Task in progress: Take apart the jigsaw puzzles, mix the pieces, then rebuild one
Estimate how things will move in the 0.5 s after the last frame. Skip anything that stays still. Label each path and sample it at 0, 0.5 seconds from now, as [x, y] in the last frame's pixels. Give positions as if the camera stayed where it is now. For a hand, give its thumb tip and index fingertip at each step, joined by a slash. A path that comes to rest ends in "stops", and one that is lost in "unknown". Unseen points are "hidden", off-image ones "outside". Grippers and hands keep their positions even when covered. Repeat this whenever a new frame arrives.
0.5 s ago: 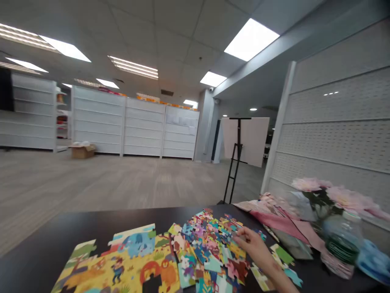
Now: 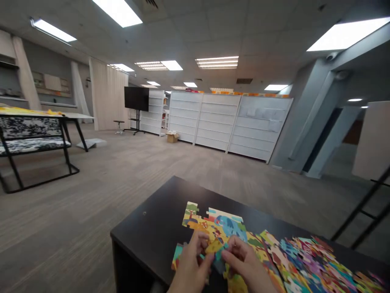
teal and gray puzzle piece: [219, 259] [187, 239]
left hand: [213, 254]/[209, 241] [183, 226]/[189, 225]
right hand: [223, 251]/[230, 259] [223, 248]/[221, 251]

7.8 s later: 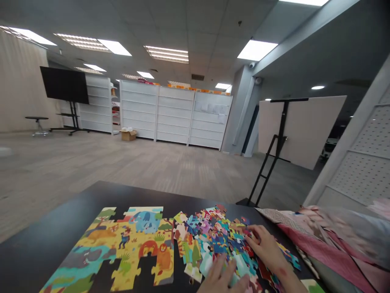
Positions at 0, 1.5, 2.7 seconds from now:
orange lion puzzle piece: hidden [189, 234] [142, 252]
left hand: outside/[244, 275] [105, 279]/[120, 271] [134, 292]/[147, 241]
right hand: [247, 234]/[246, 231] [189, 248]/[191, 239] [149, 287]/[141, 272]

